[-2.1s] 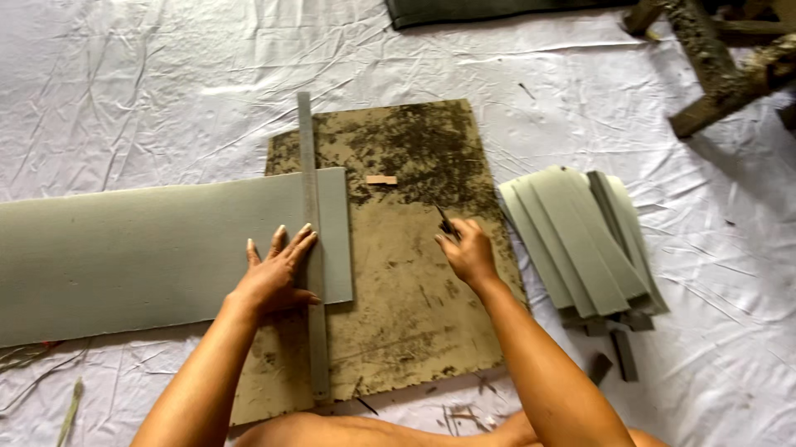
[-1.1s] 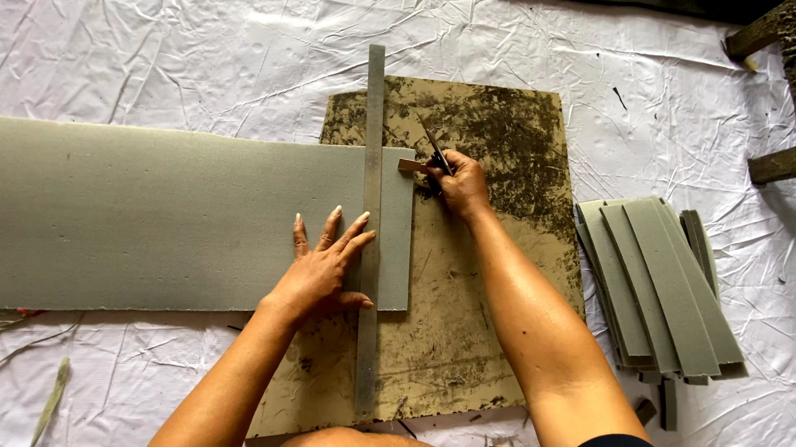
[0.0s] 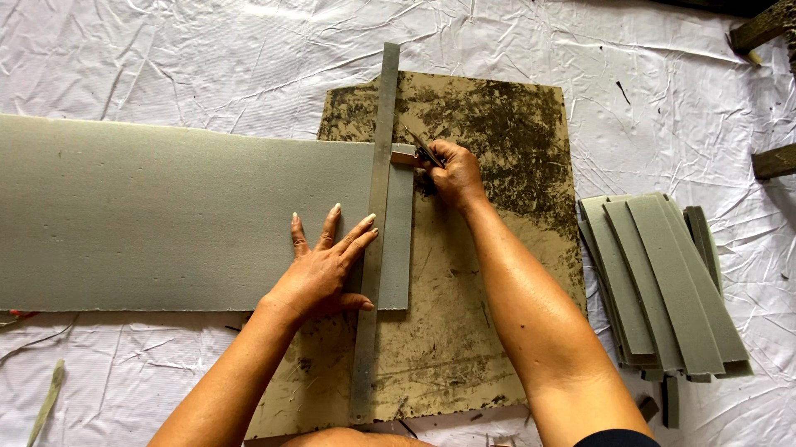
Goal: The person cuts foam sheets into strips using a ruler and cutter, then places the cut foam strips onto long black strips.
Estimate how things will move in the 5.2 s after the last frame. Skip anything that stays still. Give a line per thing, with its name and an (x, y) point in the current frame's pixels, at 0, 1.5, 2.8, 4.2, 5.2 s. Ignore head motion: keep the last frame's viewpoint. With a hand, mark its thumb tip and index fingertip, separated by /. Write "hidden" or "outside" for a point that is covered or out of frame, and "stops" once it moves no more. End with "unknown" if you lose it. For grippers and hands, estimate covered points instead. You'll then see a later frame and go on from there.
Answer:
dark-handled cutter knife: (429, 153) (416, 269) (426, 154) (395, 158) (421, 289)
small tan measuring piece: (404, 159) (397, 281) (403, 163) (427, 162) (427, 162)
left hand: (369, 313)/(373, 231) (373, 304)/(375, 234) (374, 307)/(374, 228) (371, 287)/(375, 209) (377, 289)/(373, 211)
right hand: (424, 160)/(421, 157) (426, 288)/(417, 278) (423, 163)/(420, 160) (392, 179)/(402, 146) (417, 328)/(411, 321)

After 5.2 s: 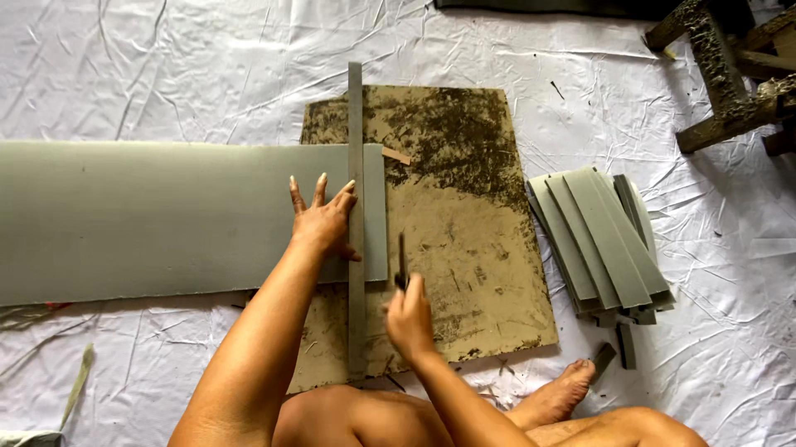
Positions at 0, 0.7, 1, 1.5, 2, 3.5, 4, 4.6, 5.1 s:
dark-handled cutter knife: (402, 267) (472, 334) (456, 331) (472, 367) stops
gray foam strip: hidden (410, 295) (407, 332) (575, 278) (591, 254) hidden hidden hidden hidden
bundle of gray foam strips: hidden hidden hidden hidden (650, 246) (478, 275) (475, 273) stops
left hand: (361, 261)/(353, 198) (437, 309)/(434, 294) (427, 319)/(414, 328) (594, 267)/(574, 269) (613, 238)/(584, 234) outside outside outside (319, 416)/(301, 405)
right hand: (398, 293)/(394, 289) (469, 352)/(479, 353) (486, 348)/(480, 336) (636, 281)/(671, 267) (605, 282)/(627, 268) (483, 304)/(498, 284) unknown

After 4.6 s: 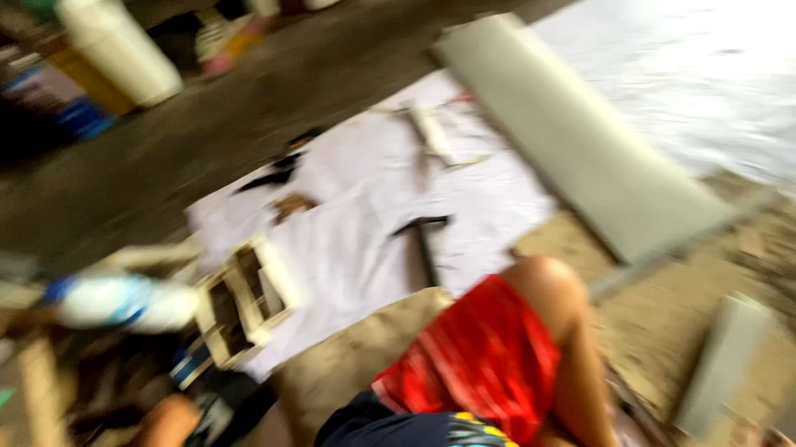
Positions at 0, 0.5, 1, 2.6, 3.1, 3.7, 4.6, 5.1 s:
bundle of gray foam strips: (724, 366) (724, 366) (724, 366) (724, 366) (724, 366) (735, 351) outside (773, 376)
long black strip: hidden hidden (629, 314) outside outside stops
left hand: (282, 335)/(260, 332) (558, 272)/(541, 267) outside outside (766, 364)/(759, 349) (707, 374)/(679, 347) outside/(790, 398) outside
right hand: (708, 394)/(719, 401) (759, 425)/(787, 435) outside outside outside (695, 393)/(747, 396) (751, 425)/(758, 406) (786, 441)/(793, 414)

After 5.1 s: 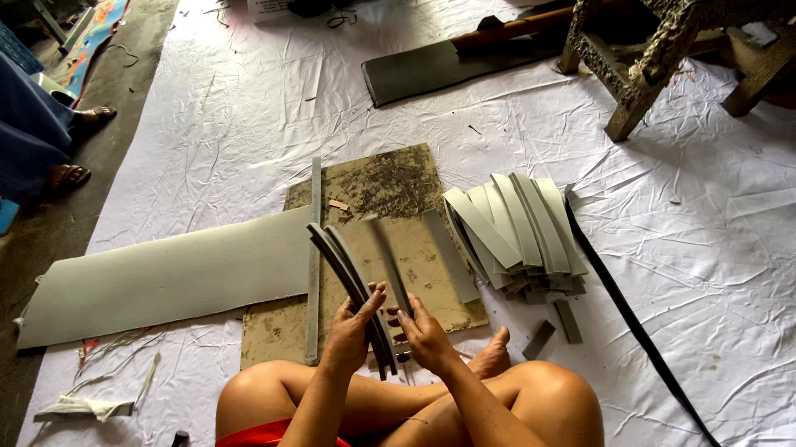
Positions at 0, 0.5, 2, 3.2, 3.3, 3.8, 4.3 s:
bundle of gray foam strips: (361, 296) (364, 293) (726, 348) (666, 362) stops
bundle of gray foam strips: hidden hidden hidden (474, 211) (499, 189) (536, 216) (540, 196)
left hand: (381, 290)/(381, 287) (366, 290)/(376, 288) (423, 319)/(424, 302) (388, 341)/(392, 340) (389, 341)/(395, 340) stops
right hand: (398, 313)/(392, 293) (386, 316)/(390, 283) (682, 373)/(769, 370) (477, 227)/(488, 191) (504, 208)/(518, 173) (537, 244)/(558, 217) (540, 222)/(560, 199)

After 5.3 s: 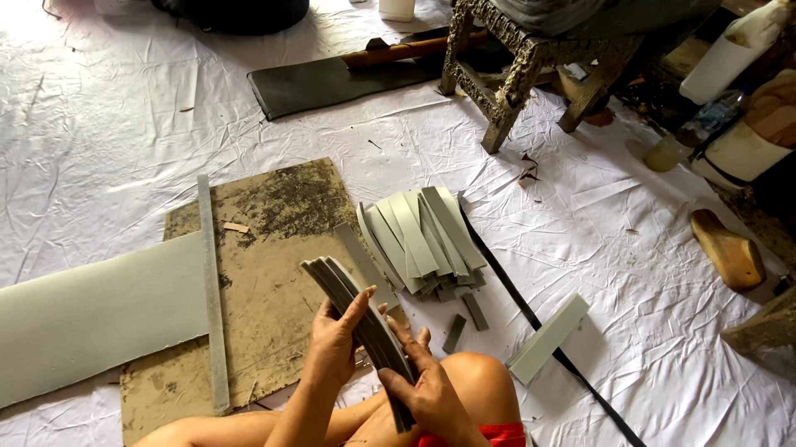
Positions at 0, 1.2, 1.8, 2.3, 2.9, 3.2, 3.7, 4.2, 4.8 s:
long black strip: (560, 356) (560, 356) (560, 356) (560, 356) (579, 378) (530, 316) stops
bundle of gray foam strips: (367, 333) (590, 349) (571, 348) stops
bundle of gray foam strips: hidden hidden hidden hidden hidden hidden (427, 224) (314, 273) (327, 300)
left hand: (364, 298)/(359, 288) (392, 340)/(397, 333) (342, 359)/(348, 354) (331, 368)/(338, 362) (323, 370)/(329, 365) (319, 372)/(325, 367) (315, 367)/(323, 362) (318, 268)/(328, 270) (322, 275)/(335, 284)
right hand: (380, 370)/(385, 317) (566, 349)/(605, 353) (561, 355)/(581, 350) (587, 375)/(601, 376) (628, 422)/(641, 422) (507, 286)/(512, 279) (415, 243)/(431, 210) (338, 299)/(326, 272) (460, 240)/(462, 229)

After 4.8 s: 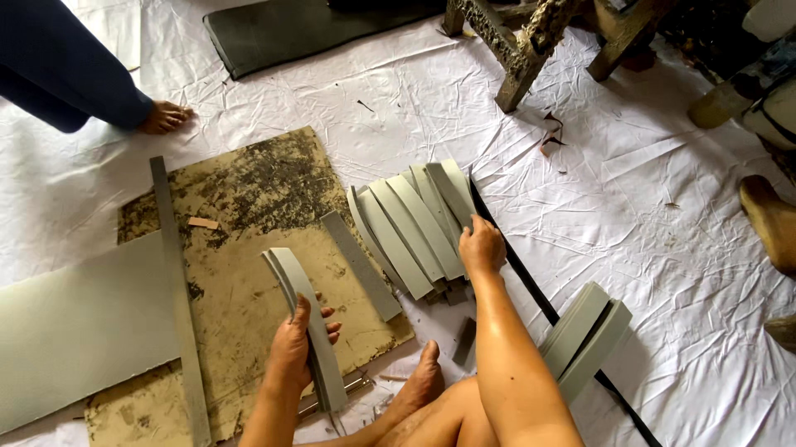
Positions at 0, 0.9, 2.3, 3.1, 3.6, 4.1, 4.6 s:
bundle of gray foam strips: (311, 325) (329, 324) (288, 348) (367, 384) (700, 382) (622, 371) (609, 363)
left hand: (302, 299)/(321, 299) (318, 297)/(339, 297) (278, 331)/(295, 322) (380, 411)/(386, 374) (369, 406)/(382, 389) (318, 397)/(333, 388) (314, 398)/(327, 389)
right hand: (469, 230)/(471, 216) (417, 243)/(437, 215) (372, 261)/(376, 228) outside/(424, 406) (647, 404)/(708, 410) (600, 395)/(646, 390) (582, 391)/(625, 380)

